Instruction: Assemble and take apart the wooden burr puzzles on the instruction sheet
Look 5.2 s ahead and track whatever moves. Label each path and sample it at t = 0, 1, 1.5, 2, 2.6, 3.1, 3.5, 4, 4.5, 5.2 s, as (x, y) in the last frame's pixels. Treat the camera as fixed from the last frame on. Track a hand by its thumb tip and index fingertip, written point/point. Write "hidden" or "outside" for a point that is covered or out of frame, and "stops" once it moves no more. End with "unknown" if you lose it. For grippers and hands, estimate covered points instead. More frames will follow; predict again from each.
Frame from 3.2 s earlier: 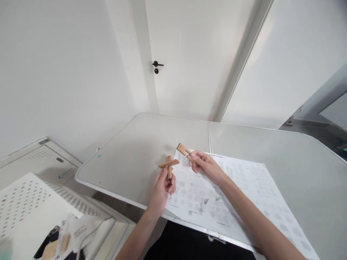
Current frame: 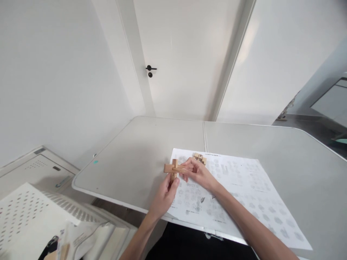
brown notched wooden slat marked 1: (173, 169) (173, 169) (197, 157) (253, 153) (258, 158) (253, 154) stops
brown slotted wooden slat marked 2: (177, 169) (175, 169) (198, 158) (253, 155) (259, 158) (254, 155) stops
brown notched wooden slat marked 3: (174, 170) (173, 168) (197, 157) (252, 153) (258, 157) (252, 153) stops
pale notched wooden block: (196, 157) (196, 157) (194, 158) (192, 159) (193, 159) (189, 156) (189, 150) (188, 148) (194, 152) (198, 154)
pale notched wooden block marked Z: (204, 160) (204, 160) (204, 160) (204, 160) (204, 160) (204, 160) (201, 159) (203, 152) (200, 152) (203, 142)
left hand: (181, 180)/(179, 181) (176, 175)/(167, 169) (190, 156)/(183, 154) (199, 171)/(199, 153) (202, 171)/(204, 151) (192, 167)/(194, 149) (191, 158)/(191, 143) (191, 156)/(189, 142) (195, 160)/(194, 143) (198, 155)/(197, 160)
right hand: (182, 170)/(183, 168) (180, 172)/(184, 172) (201, 165)/(202, 167) (254, 159)/(255, 160) (256, 158)/(260, 164) (255, 158)/(259, 156) (203, 165)/(200, 148) (203, 157)/(202, 143) (200, 162)/(198, 148) (196, 162)/(198, 146)

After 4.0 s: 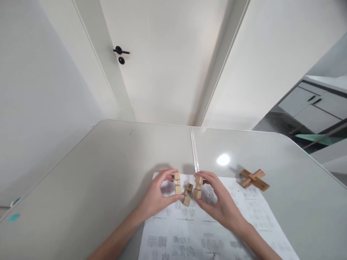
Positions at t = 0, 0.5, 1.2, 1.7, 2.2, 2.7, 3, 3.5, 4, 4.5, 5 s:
pale notched wooden block: (177, 183) (186, 190) (193, 199) (177, 177) (178, 180) (177, 181) (176, 177) (178, 173) (178, 172) (189, 188) (190, 199)
pale notched wooden block: (188, 195) (188, 195) (188, 195) (188, 195) (188, 195) (188, 195) (188, 195) (184, 202) (201, 182) (196, 192) (193, 199)
pale notched wooden block marked Z: (198, 187) (197, 199) (200, 182) (204, 185) (202, 182) (201, 181) (198, 180) stops
left hand: (181, 196)/(179, 172) (187, 202)/(186, 176) (194, 202)/(192, 207) (177, 178)/(181, 181) (177, 184)/(179, 178) (177, 184)/(177, 179) (173, 180)/(176, 176) (176, 176)/(179, 172) (178, 177)/(172, 164) (192, 201)/(187, 178) (196, 218)/(193, 184)
right hand: (199, 196)/(196, 176) (199, 224)/(192, 186) (192, 219)/(192, 185) (199, 189)/(199, 192) (198, 191)/(195, 188) (198, 192)/(193, 189) (198, 193)/(193, 189) (191, 203)/(186, 197) (208, 184)/(207, 180) (204, 192)/(200, 190) (197, 202)/(201, 202)

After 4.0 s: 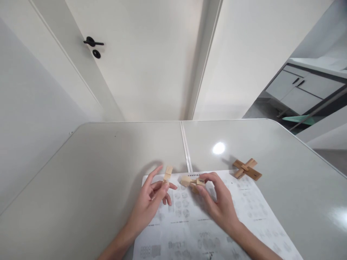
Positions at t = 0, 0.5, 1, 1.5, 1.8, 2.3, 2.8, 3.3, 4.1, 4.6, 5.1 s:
pale notched wooden block: (168, 176) (181, 191) (183, 203) (184, 209) (185, 210) (172, 184) (175, 187) (177, 190) (180, 196) (182, 202) (185, 208)
pale notched wooden block: (194, 182) (189, 195) (186, 203) (183, 203) (184, 203) (170, 180) (173, 182) (176, 186) (179, 191) (182, 197) (185, 202)
pale notched wooden block marked Z: (185, 183) (185, 183) (185, 183) (185, 183) (185, 183) (192, 184) (193, 187) (196, 197) (188, 198) (187, 202) (189, 207)
left hand: (167, 183)/(162, 166) (184, 206)/(179, 179) (191, 224)/(186, 186) (196, 234)/(187, 194) (195, 236)/(187, 194) (180, 196)/(167, 177) (181, 200)/(168, 177) (184, 207)/(173, 180) (187, 215)/(180, 186) (185, 216)/(183, 190) (187, 217)/(184, 192)
right hand: (201, 185)/(199, 181) (196, 195)/(193, 192) (190, 207)/(194, 205) (190, 202)/(193, 205) (191, 197)/(193, 202) (195, 189)/(195, 186) (193, 189)/(189, 183) (197, 196)/(184, 187) (197, 209)/(181, 191) (193, 207)/(181, 191) (191, 216)/(185, 201)

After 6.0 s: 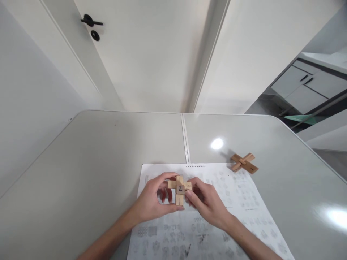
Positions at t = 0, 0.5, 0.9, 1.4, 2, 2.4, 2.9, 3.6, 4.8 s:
pale notched wooden block: (180, 191) (180, 197) (183, 174) (221, 161) (225, 158) stops
pale notched wooden block: (179, 186) (179, 195) (182, 174) (221, 161) (225, 158) stops
pale notched wooden block marked Z: (181, 189) (182, 197) (184, 173) (221, 161) (225, 158) stops
left hand: (184, 211)/(180, 180) (182, 214)/(180, 182) (175, 187)/(173, 168) (171, 175)/(169, 167) (173, 176)/(173, 175) (173, 174)/(173, 175) (166, 172)/(168, 171) stops
right hand: (186, 191)/(188, 196) (187, 189)/(190, 212) (191, 174)/(189, 193) (210, 163)/(205, 172) (190, 177)/(190, 189) (188, 180)/(189, 190) (188, 172)/(189, 181) (199, 173)/(207, 188) (267, 161)/(259, 173)

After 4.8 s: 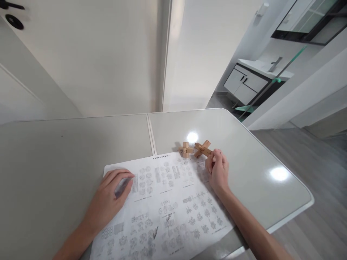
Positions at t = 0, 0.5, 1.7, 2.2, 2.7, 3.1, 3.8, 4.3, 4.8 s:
brown notched wooden slat marked 1: (203, 149) (202, 148) (136, 194) (135, 192) (141, 185) (134, 192) (134, 192) (134, 195) (131, 198)
brown slotted wooden slat marked 2: (204, 150) (203, 149) (137, 195) (135, 194) (138, 189) (134, 197) (136, 196) (137, 198) (133, 201)
brown notched wooden slat marked 3: (203, 149) (202, 148) (139, 196) (137, 194) (142, 189) (139, 201) (138, 200) (139, 203) (136, 199)
left hand: (132, 182)/(133, 179) (133, 182)/(134, 180) (144, 215)/(139, 177) (138, 201)/(136, 177) (142, 213)/(129, 169) (141, 217)/(139, 177) (142, 223)/(138, 177) (140, 220)/(138, 181) (135, 217)/(135, 179)
right hand: (215, 149)/(213, 160) (207, 149)/(207, 150) (148, 187)/(148, 189) (152, 185)/(148, 183) (152, 183)/(150, 186) (150, 196)/(147, 193) (151, 194)/(148, 193) (151, 194)/(148, 195) (149, 198)/(145, 198)

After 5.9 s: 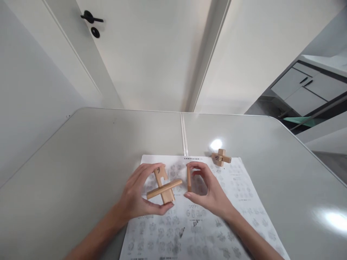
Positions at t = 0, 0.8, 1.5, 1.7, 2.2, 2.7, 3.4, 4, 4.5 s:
brown notched wooden slat marked 1: (189, 179) (179, 184) (179, 184) (179, 184) (179, 184) (179, 184) (179, 184) (163, 186) (153, 172)
brown slotted wooden slat marked 2: (165, 188) (170, 195) (169, 197) (176, 192) (189, 180) (190, 190) (187, 187) (170, 182) (161, 169)
brown notched wooden slat marked 3: (164, 185) (169, 187) (169, 184) (171, 181) (160, 170) (167, 180) (168, 180) (157, 189) (146, 176)
left hand: (169, 197)/(164, 167) (171, 205)/(171, 171) (169, 201)/(171, 170) (172, 199)/(174, 173) (160, 173)/(155, 182) (166, 181)/(157, 193) (168, 190)/(163, 188) (173, 194)/(175, 171) (146, 158)/(141, 147)
right hand: (185, 193)/(189, 167) (182, 197)/(179, 196) (182, 200)/(180, 201) (187, 191)/(184, 192) (200, 175)/(192, 177) (195, 174)/(191, 181) (193, 175)/(189, 174) (187, 188)/(176, 182) (191, 182)/(183, 182)

